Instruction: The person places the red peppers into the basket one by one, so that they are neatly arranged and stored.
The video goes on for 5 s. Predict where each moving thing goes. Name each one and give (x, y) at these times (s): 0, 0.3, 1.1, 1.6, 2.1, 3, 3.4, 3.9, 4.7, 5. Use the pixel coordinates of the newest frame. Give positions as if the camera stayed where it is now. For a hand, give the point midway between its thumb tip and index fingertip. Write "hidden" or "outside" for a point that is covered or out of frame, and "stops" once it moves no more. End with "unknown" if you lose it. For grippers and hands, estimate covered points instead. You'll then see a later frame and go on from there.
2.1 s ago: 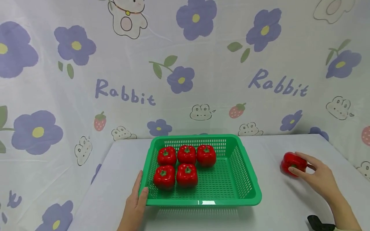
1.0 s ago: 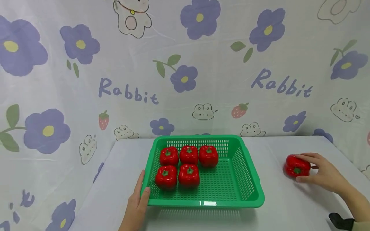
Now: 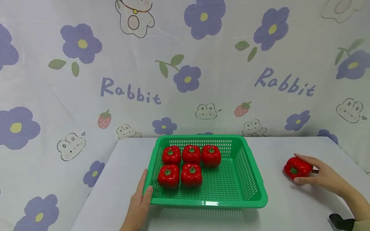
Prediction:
red bell pepper: (298, 169) (298, 169) (300, 169) (297, 168) (291, 165) (286, 164) (280, 163) (273, 160) (229, 167) (227, 164)
right hand: (288, 161) (287, 162) (290, 162) (287, 160) (285, 159) (281, 158) (276, 158) (269, 155) (230, 160) (228, 156)

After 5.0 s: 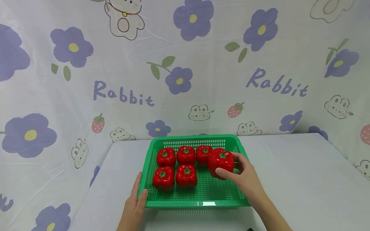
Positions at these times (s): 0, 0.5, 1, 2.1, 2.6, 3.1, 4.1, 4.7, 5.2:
red bell pepper: (221, 164) (217, 165) (211, 168) (209, 172) (208, 173) stops
right hand: (222, 155) (219, 155) (213, 160) (211, 164) stops

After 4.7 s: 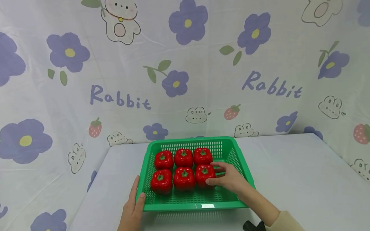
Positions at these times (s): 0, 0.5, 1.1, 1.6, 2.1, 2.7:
right hand: (209, 167) (209, 167) (210, 165) (213, 161) (217, 156) (229, 159)

